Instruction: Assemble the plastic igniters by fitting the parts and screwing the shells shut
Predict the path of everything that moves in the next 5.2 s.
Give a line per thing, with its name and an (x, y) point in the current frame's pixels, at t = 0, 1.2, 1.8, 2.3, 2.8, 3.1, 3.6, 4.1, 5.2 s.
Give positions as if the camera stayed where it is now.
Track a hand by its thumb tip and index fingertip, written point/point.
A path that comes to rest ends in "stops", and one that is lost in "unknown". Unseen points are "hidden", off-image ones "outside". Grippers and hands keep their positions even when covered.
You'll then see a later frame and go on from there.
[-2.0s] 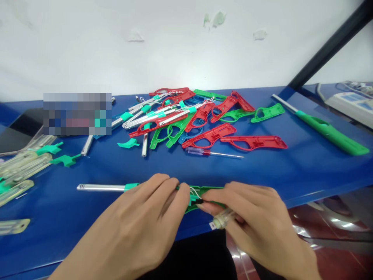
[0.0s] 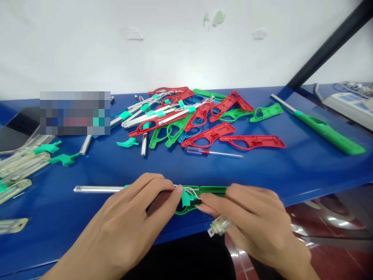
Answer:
green igniter shell half with metal tube and trigger: (186, 198) (185, 201) (186, 205) (185, 205) (180, 206) (181, 207) (180, 213) (182, 213) (182, 216)
clear plastic gas tank: (222, 225) (229, 227) (229, 228) (218, 239) (219, 238) (221, 245) (232, 265) (232, 231) (224, 241)
left hand: (151, 199)/(180, 196) (165, 236)/(180, 213) (159, 236)/(177, 215) (152, 230)/(181, 210) (148, 212)/(168, 198) (149, 206)/(166, 202) (138, 222)/(162, 212) (145, 216)/(165, 207) (141, 236)/(170, 215)
right hand: (207, 199)/(205, 206) (209, 208)/(201, 203) (205, 208)/(198, 202) (197, 214)/(186, 203) (198, 213)/(187, 203) (204, 217)/(188, 208) (212, 230)/(196, 226) (206, 213)/(197, 204) (205, 215)/(195, 212)

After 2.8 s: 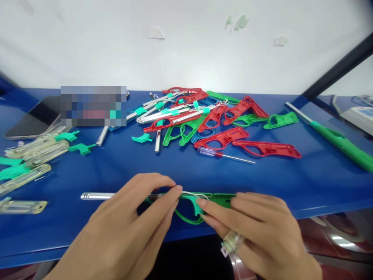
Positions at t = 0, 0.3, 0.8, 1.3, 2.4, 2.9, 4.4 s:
green igniter shell half with metal tube and trigger: (194, 205) (193, 207) (193, 211) (195, 212) (194, 215) (194, 216) (199, 224)
clear plastic gas tank: (233, 241) (233, 248) (248, 269) (248, 236) (238, 245) (240, 242) (245, 232)
left hand: (161, 207)/(182, 196) (162, 201)/(178, 199) (152, 216)/(174, 209) (158, 211)/(176, 204) (154, 230)/(181, 213) (146, 223)/(179, 209) (176, 236)/(195, 217)
right hand: (211, 214)/(199, 203) (216, 218)/(200, 208) (228, 232)/(208, 227) (221, 214)/(210, 205) (218, 216)/(207, 213) (217, 216)/(206, 213) (229, 213)/(218, 214)

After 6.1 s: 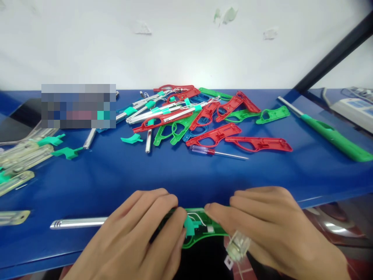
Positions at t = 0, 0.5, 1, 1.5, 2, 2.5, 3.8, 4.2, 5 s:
green igniter shell half with metal tube and trigger: (191, 225) (207, 224) (207, 214) (207, 212) (208, 212) (206, 211) (210, 217) stops
clear plastic gas tank: (238, 245) (238, 233) (241, 202) (242, 194) (241, 194) (233, 195) (232, 204) stops
left hand: (161, 226)/(182, 219) (183, 213)/(205, 213) (176, 216)/(200, 209) (193, 197)/(206, 202) (195, 199)/(208, 204) (192, 199)/(206, 205) (196, 202)/(211, 206) (196, 204)/(209, 208) (202, 204)/(210, 210)
right hand: (229, 210)/(213, 217) (219, 214)/(210, 212) (219, 209)/(220, 193) (223, 194)/(223, 196) (221, 193)/(223, 194) (217, 196)/(214, 196) (220, 177)/(257, 218) (220, 177)/(257, 215) (222, 177)/(260, 217)

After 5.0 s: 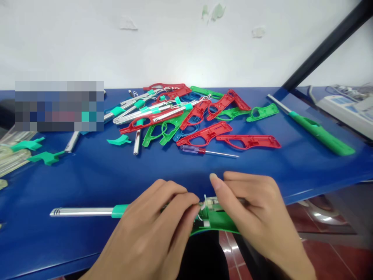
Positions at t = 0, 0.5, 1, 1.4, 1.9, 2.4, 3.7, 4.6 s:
clear plastic gas tank: (219, 205) (217, 207) (221, 204) (219, 205) (219, 208) (219, 208) (217, 203) (228, 206)
left hand: (191, 206)/(200, 211) (186, 218)/(198, 212) (190, 211)/(198, 211) (191, 210)/(198, 214) (191, 214)/(200, 216) (190, 213)/(200, 214) (184, 215)/(198, 208) (184, 220)/(203, 201)
right hand: (212, 177)/(248, 216) (211, 181)/(247, 219) (212, 177)/(249, 214) (211, 177)/(247, 216) (211, 181)/(248, 219) (212, 179)/(249, 217) (207, 182)/(236, 214) (222, 207)/(221, 206)

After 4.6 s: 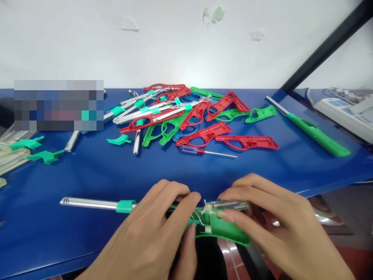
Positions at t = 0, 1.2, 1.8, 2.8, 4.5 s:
green igniter shell half with metal tube and trigger: (195, 219) (191, 211) (192, 214) (193, 215) (183, 214)
clear plastic gas tank: (226, 206) (224, 210) (217, 209) (216, 210) (225, 207)
left hand: (183, 219)/(202, 200) (185, 227)/(208, 232) (192, 226)/(209, 235) (174, 243)/(197, 234) unknown
right hand: (220, 206)/(219, 206) (231, 212)/(217, 210) (236, 215)/(214, 211) (235, 221)/(215, 216) (220, 219)/(218, 201)

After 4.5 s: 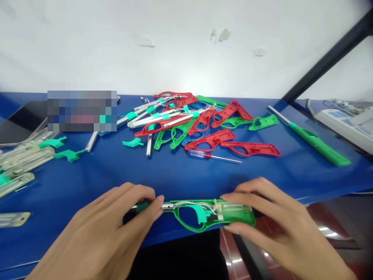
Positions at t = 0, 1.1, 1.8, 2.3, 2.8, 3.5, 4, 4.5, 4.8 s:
green igniter shell half with metal tube and trigger: (192, 212) (195, 188) (195, 188) (195, 188) (195, 188) (195, 188) (194, 191) (194, 191) (205, 191)
clear plastic gas tank: (231, 208) (226, 182) stops
green shell cover half: (181, 134) (181, 134) (183, 126) (184, 106) (217, 168) (216, 184) (211, 187) (209, 186) (219, 180)
right hand: (226, 218)/(225, 201) (266, 157)/(258, 161) (259, 159)/(250, 163) (260, 159)/(250, 162) (274, 192)/(282, 151) (234, 190)/(234, 173) (228, 193)/(226, 176) (228, 193)/(224, 174) (252, 179)/(235, 175)

